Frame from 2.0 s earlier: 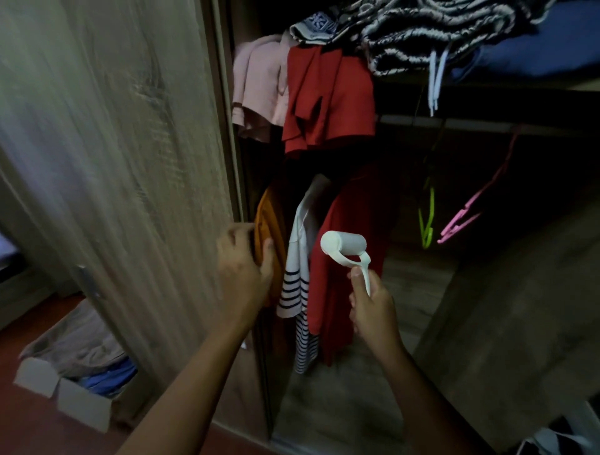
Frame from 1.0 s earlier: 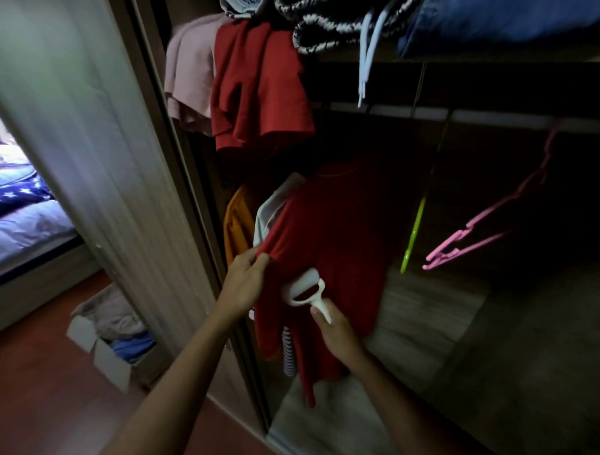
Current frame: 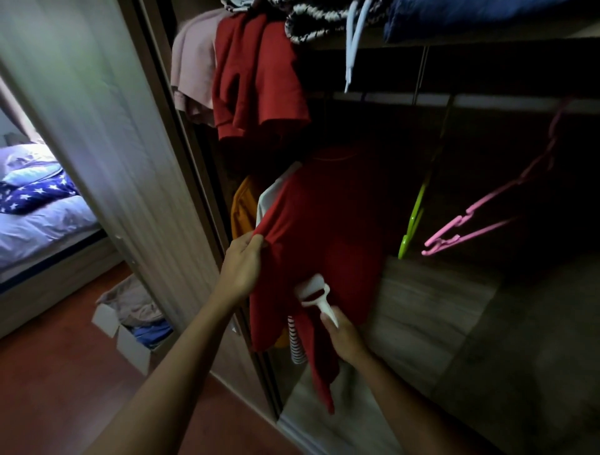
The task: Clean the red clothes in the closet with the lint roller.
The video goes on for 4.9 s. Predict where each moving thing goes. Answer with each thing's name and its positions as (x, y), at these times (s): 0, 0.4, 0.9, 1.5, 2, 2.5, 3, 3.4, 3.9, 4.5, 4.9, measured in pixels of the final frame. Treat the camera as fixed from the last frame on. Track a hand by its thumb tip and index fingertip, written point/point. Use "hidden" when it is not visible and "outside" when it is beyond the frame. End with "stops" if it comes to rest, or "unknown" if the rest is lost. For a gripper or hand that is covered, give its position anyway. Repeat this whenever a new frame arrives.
white lint roller: (316, 295) (342, 237) (334, 250) (367, 216) (346, 258) (325, 274) (309, 318) (316, 331) (342, 245) (338, 300) (347, 193)
red long-sleeve top: (323, 246) (320, 252) (317, 253) (318, 250) (321, 255) (327, 247) (321, 249) (327, 252) (321, 248) (321, 244) (323, 258)
left hand: (261, 233)/(261, 254) (262, 235)/(264, 254) (265, 234)/(270, 255) (264, 235)/(271, 255) (270, 236)/(275, 259) (270, 241)/(278, 261) (262, 233)/(265, 253) (262, 230)/(264, 250) (258, 230)/(263, 249) (257, 227)/(265, 248) (270, 240)/(272, 259)
right hand: (322, 315)/(320, 315) (347, 261)/(347, 269) (341, 271)/(339, 278) (367, 241)/(363, 255) (354, 279)/(351, 285) (340, 296)/(339, 306) (324, 337)/(320, 337) (331, 346)/(329, 350) (354, 271)/(350, 276) (348, 317)/(348, 321) (358, 226)/(353, 236)

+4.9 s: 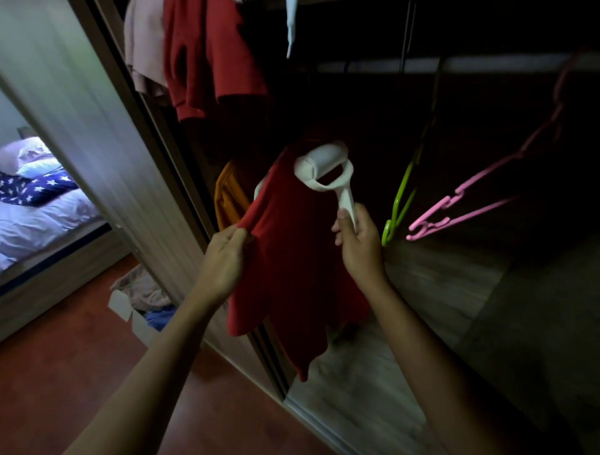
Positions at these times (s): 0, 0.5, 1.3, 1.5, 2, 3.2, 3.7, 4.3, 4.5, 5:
white lint roller: (330, 175) (303, 298) (312, 267) (314, 297) (350, 213) outside hidden hidden hidden hidden
red long-sleeve top: (298, 246) (313, 239) (313, 236) (310, 236) (304, 240) (321, 280) stops
left hand: (246, 227)/(246, 248) (255, 229)/(260, 253) (256, 229)/(260, 252) (259, 231)/(260, 254) (253, 232)/(254, 253) (416, 452)/(420, 436) unknown
right hand: (342, 211)/(338, 221) (319, 317)/(316, 319) (323, 287)/(321, 293) (328, 312)/(326, 315) (354, 239)/(348, 244) outside unknown

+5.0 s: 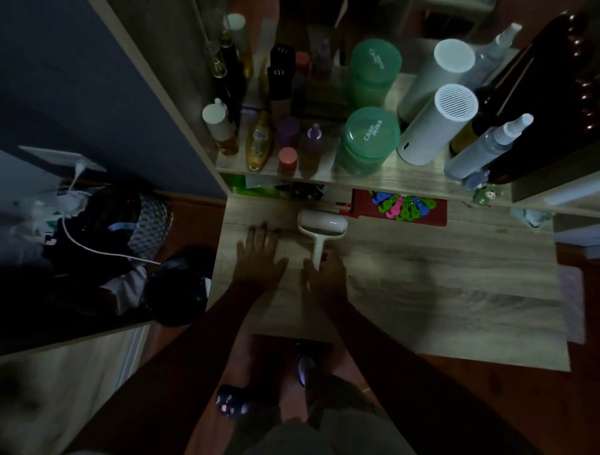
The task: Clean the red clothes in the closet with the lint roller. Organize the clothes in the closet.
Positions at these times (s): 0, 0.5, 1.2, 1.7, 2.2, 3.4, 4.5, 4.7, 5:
white lint roller: (322, 231) (322, 229) (298, 265) hidden hidden hidden hidden hidden hidden
left hand: (286, 259)/(275, 228) (288, 257)/(275, 227) (89, 295)/(65, 268) unknown
right hand: (305, 259)/(314, 260) (308, 260)/(320, 253) (118, 276)/(121, 258) unknown

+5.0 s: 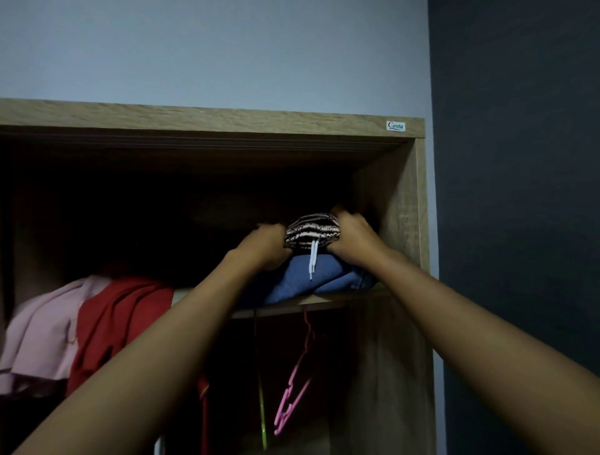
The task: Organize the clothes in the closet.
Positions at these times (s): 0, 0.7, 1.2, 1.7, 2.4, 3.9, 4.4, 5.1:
black-and-white patterned shorts: (312, 231) (307, 244) (316, 245) stops
red polo shirt: (117, 317) (117, 317) (117, 317) (133, 347) (132, 348) (128, 434) outside outside
left hand: (290, 250)/(282, 241) (293, 258)/(288, 230) (204, 264)/(182, 256) (159, 293)/(136, 294) (162, 297)/(147, 307) (150, 348)/(142, 335) (112, 404)/(116, 356) (85, 340)/(103, 353)
right hand: (328, 243)/(333, 223) (321, 240)/(315, 230) (255, 228)/(259, 220) (194, 271)/(198, 279) (198, 271)/(204, 285) (158, 353)/(175, 367) (159, 338)/(173, 326) outside/(147, 416)

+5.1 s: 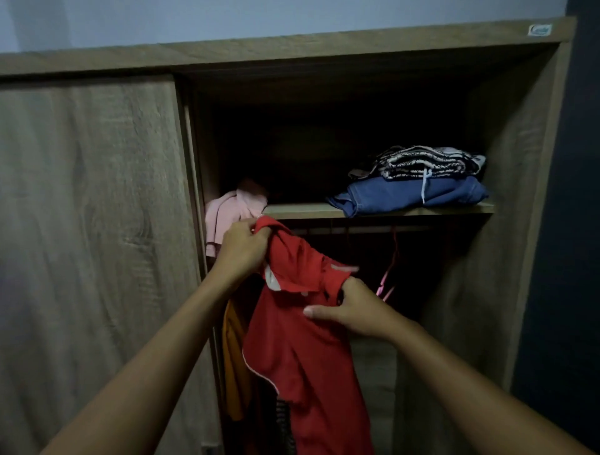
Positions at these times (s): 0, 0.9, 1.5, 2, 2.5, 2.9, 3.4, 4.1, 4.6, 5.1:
red polo shirt: (309, 342) (297, 384) (314, 373) (319, 379) (311, 409) (312, 408) (316, 418) (335, 410) (335, 409) (332, 416)
green plastic hanger: (371, 278) (371, 278) (351, 288) (366, 283) (378, 312) (398, 351) (390, 280) (359, 321) (365, 339) (357, 339)
left hand: (266, 223)/(275, 234) (274, 260)/(275, 276) (295, 264)/(296, 280) (302, 265)/(304, 281) (298, 279)/(301, 295) (303, 271)/(303, 290) (320, 263)/(317, 278) (251, 293)/(267, 292) (281, 273)/(284, 278) (290, 252)/(293, 267)
right hand: (303, 310)/(303, 277) (343, 280)/(343, 301) (343, 286)/(354, 290) (354, 269)/(358, 280) (381, 348)/(399, 366) (394, 351)/(406, 341) (406, 271)/(384, 279) (378, 318)/(390, 322) (377, 307)/(373, 300) (349, 239)/(367, 256)

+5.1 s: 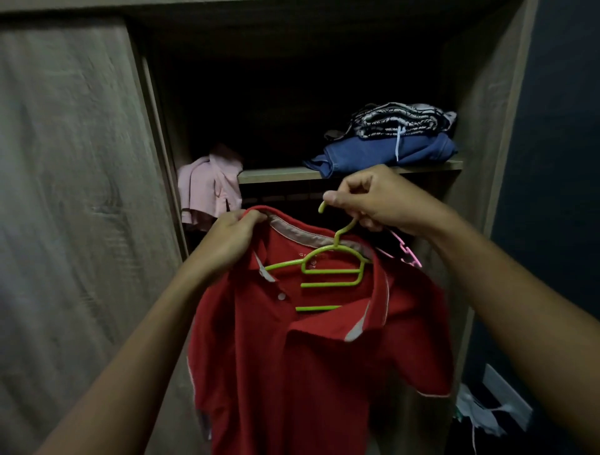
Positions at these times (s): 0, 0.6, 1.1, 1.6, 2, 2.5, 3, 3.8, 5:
red long-sleeve top: (301, 254) (301, 254) (301, 254) (301, 254) (301, 254) (301, 254) (313, 311) (316, 308) (307, 302)
red polo shirt: (314, 356) (320, 350) (308, 345) (320, 353) (305, 363) (386, 381) (429, 355) (352, 300) (339, 297)
green plastic hanger: (332, 274) (316, 264) (314, 258) (316, 255) (308, 266) (340, 290) (369, 276) (339, 196) hidden
light pink shirt: (210, 188) (210, 188) (210, 188) (210, 188) (210, 188) (210, 188) (210, 188) (210, 188) (225, 195)
left hand: (268, 210)/(272, 227) (262, 236)/(252, 256) (270, 238)/(266, 248) (284, 233)/(276, 253) (279, 239)/(271, 264) (283, 245)/(278, 262) (314, 258)/(301, 267) (300, 255)/(291, 257) (227, 165)/(208, 166)
right hand: (325, 194)/(343, 211) (302, 190)/(316, 203) (306, 186)/(318, 198) (311, 170)/(318, 185) (354, 252)/(362, 262) (384, 262)/(397, 273) (397, 261)/(409, 276) (340, 224)/(337, 234) (270, 191)/(283, 209)

